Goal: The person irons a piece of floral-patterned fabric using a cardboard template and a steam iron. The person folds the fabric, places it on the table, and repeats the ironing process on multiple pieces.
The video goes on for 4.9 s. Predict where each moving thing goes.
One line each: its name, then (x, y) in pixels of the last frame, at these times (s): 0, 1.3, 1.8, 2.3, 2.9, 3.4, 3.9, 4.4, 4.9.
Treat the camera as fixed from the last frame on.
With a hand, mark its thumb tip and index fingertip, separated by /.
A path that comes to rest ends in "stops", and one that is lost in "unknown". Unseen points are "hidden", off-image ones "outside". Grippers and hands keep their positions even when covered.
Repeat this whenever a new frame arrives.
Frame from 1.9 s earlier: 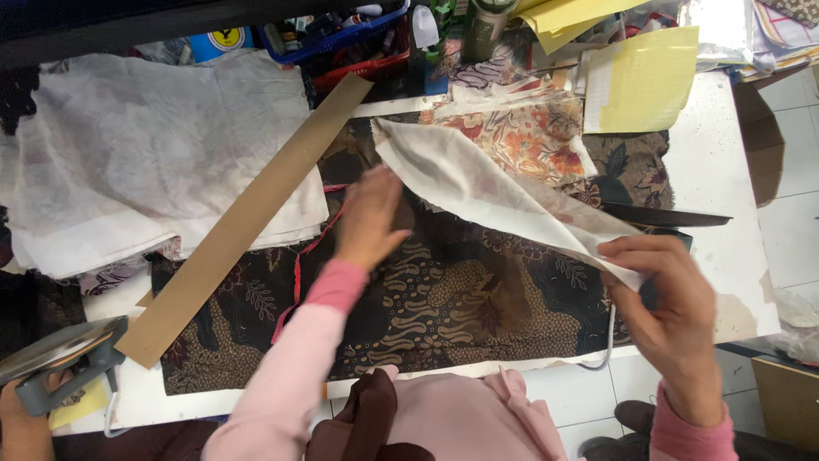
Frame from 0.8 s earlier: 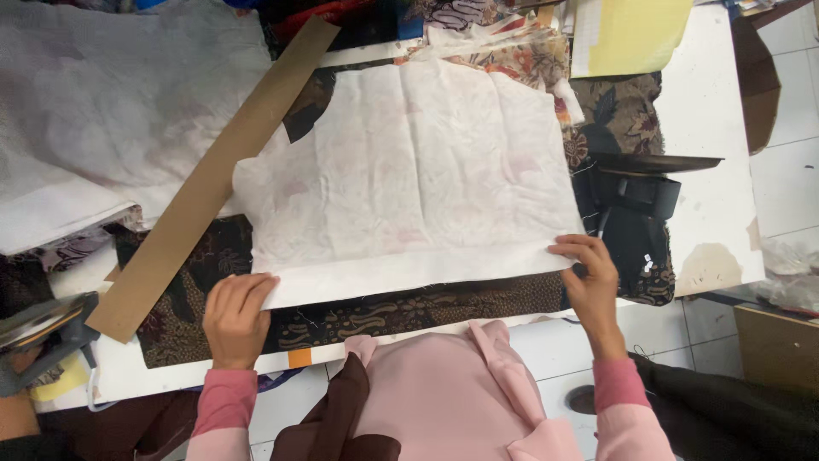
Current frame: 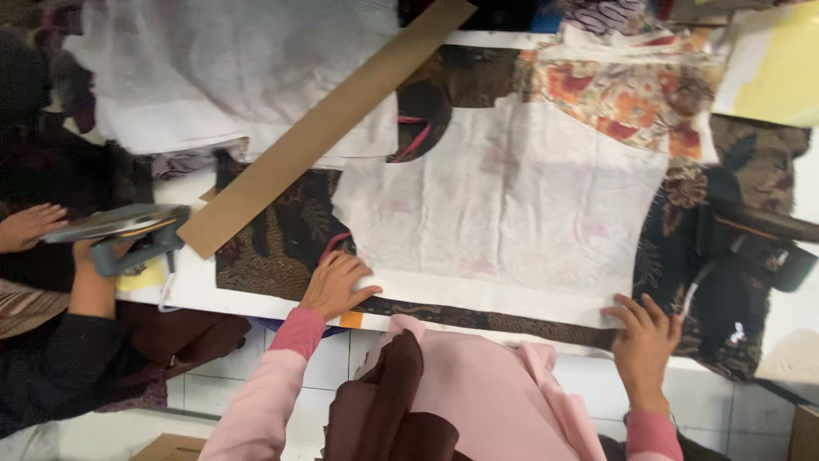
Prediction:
long brown cardboard strip: (330, 125) (431, 230) (444, 252) (447, 252) (442, 254) (440, 248) (435, 249) stops
left hand: (374, 286)/(366, 270) (328, 224)/(334, 219) (386, 241)/(384, 221) (357, 237)/(362, 226) (359, 233)/(366, 230) (374, 251)/(322, 222) (379, 254)/(330, 221) stops
right hand: (626, 326)/(608, 312) (608, 204)/(609, 186) (615, 277)/(619, 269) (613, 272)/(619, 262) (613, 272)/(621, 263) (615, 286)/(631, 262) (620, 299)/(650, 279) (631, 301)/(665, 280) (629, 304)/(662, 282)

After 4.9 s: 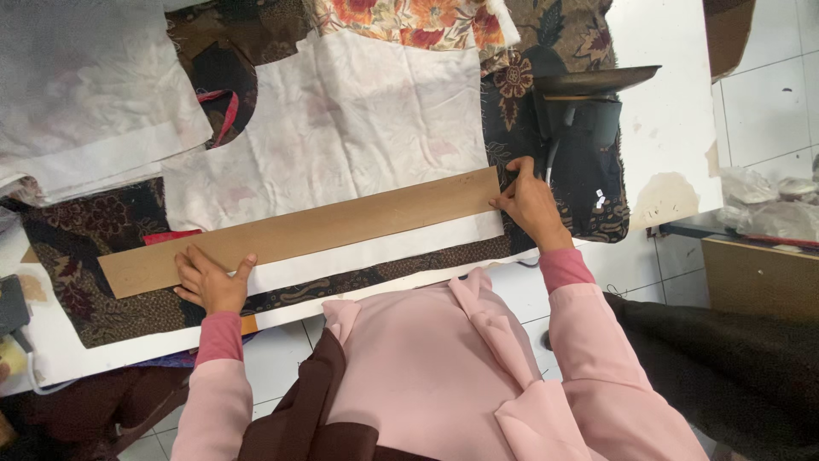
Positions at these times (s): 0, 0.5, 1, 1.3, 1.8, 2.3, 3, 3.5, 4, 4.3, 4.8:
floral fabric piece with white reverse: (348, 156) (348, 156) (323, 161) (317, 162) stops
long brown cardboard strip: (307, 230) (285, 238) stops
grey steam iron: (585, 102) (585, 102) (585, 102) (585, 102) (585, 102) (585, 102) (585, 102) (489, 201) (463, 220) (447, 221) (451, 217)
left hand: (256, 256)/(185, 245) (310, 261)/(327, 240) (368, 262)/(368, 242) (360, 255)/(361, 244) (353, 249)/(358, 239) (349, 231)/(357, 214) (375, 233)/(402, 223) (375, 234)/(402, 224) (373, 232)/(399, 210) (357, 242)/(365, 215) (317, 266)/(299, 238)
right hand: (494, 202)/(513, 169) (473, 201)/(453, 192) (447, 235)/(438, 211) (434, 257)/(435, 214) (450, 223)/(446, 214) (447, 212)/(454, 200) (515, 153)/(555, 148) (477, 218)/(489, 194) (441, 247)/(451, 229) (425, 247)/(434, 228) (425, 243)/(437, 225)

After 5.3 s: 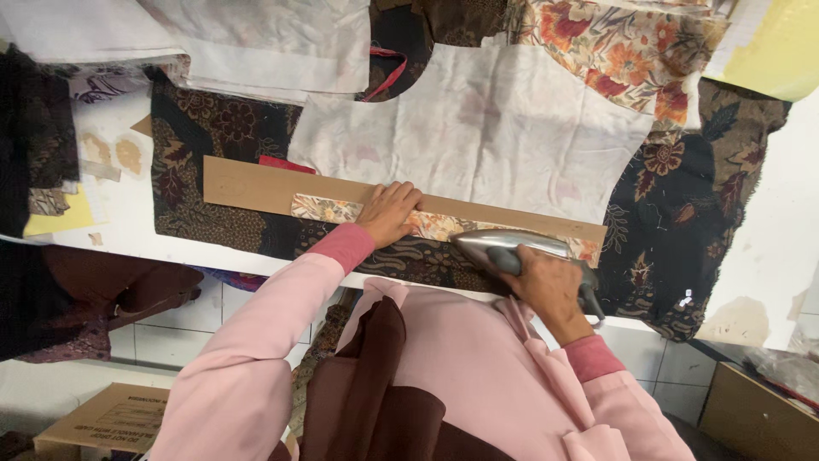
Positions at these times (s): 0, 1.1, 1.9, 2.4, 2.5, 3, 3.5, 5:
floral fabric piece with white reverse: (466, 151) (469, 140) (456, 131) (455, 126) (455, 125) (461, 129) (478, 149) (460, 137)
long brown cardboard strip: (402, 210) (402, 210) (402, 210) (402, 210) (402, 210) (403, 192) (409, 204) (283, 49)
grey steam iron: (518, 254) (431, 231) (403, 215) (348, 203) (342, 202) (353, 197) (487, 247) (681, 240)
left hand: (414, 231)/(416, 208) (361, 209)/(368, 180) (319, 196)/(327, 169) (312, 170)/(324, 166) (309, 164)/(322, 162) (286, 165)/(304, 152) (310, 184)/(314, 164) (324, 240)/(330, 235)
right hand: (498, 269)/(518, 259) (411, 251)/(425, 237) (383, 237)/(397, 221) (329, 224)/(339, 210) (322, 221)/(332, 208) (335, 208)/(348, 198) (467, 259)/(488, 251) (405, 237)/(408, 213)

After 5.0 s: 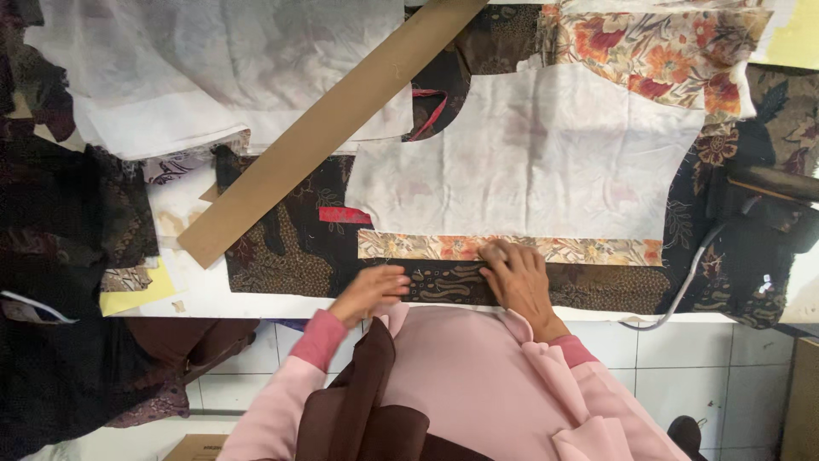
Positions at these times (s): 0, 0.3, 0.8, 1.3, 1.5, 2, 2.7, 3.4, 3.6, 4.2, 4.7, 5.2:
floral fabric piece with white reverse: (522, 166) (529, 173) (555, 183) (607, 196) (594, 191) (609, 201) (610, 199) (617, 199) (622, 196) (632, 196) (716, 288) (737, 177)
left hand: (397, 281)/(400, 273) (416, 257)/(420, 255) (455, 229)/(441, 225) (568, 287)/(582, 273) (547, 282)/(558, 274) (552, 287)/(560, 281) (554, 291)/(573, 284) (549, 296)/(570, 288) (550, 295)/(569, 288) (577, 286)/(593, 281) (701, 275)/(712, 250) (719, 195)/(738, 176)
right hand: (482, 272)/(482, 249) (458, 288)/(453, 255) (481, 281)/(492, 239) (654, 264)/(647, 262) (660, 260)/(671, 257) (669, 295)/(667, 278) (670, 278)/(679, 272) (673, 312)/(670, 298) (673, 310)/(668, 297) (646, 310)/(664, 294) outside outside

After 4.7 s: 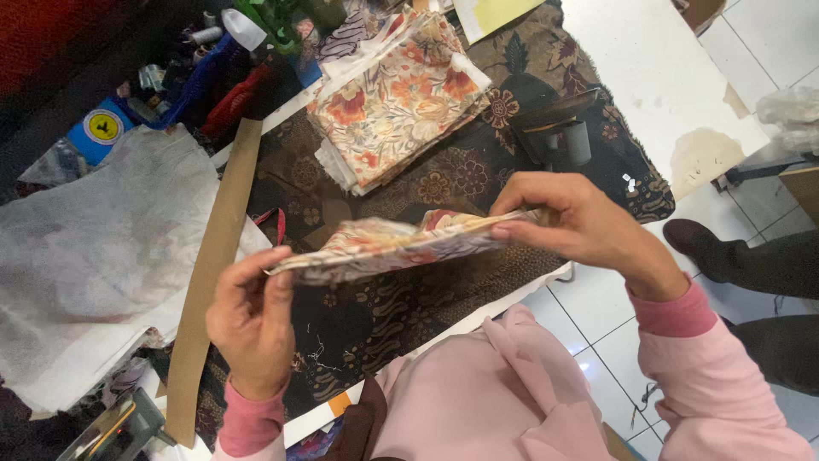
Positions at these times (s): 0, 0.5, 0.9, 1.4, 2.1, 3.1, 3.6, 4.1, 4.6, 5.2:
floral fabric piece with white reverse: (399, 246) (294, 194) (343, 233) (365, 244) (369, 242) (387, 280) (383, 254) (381, 255) (399, 231) (394, 109)
left hand: (286, 273)/(280, 255) (160, 259)/(151, 248) (329, 336)/(324, 323) (378, 337)/(371, 325) (378, 334)/(378, 325) (361, 363)/(361, 352) (322, 272)/(294, 263) (352, 291)/(347, 295) (342, 253)/(343, 234) (359, 166)/(334, 146)
right hand: (505, 232)/(501, 223) (436, 166)/(433, 151) (435, 261)/(426, 255) (439, 284)/(433, 274) (445, 285)/(431, 278) (471, 298)/(462, 289) (410, 211)/(401, 177) (410, 246)/(431, 218) (443, 196)/(443, 178) (437, 101)/(434, 39)

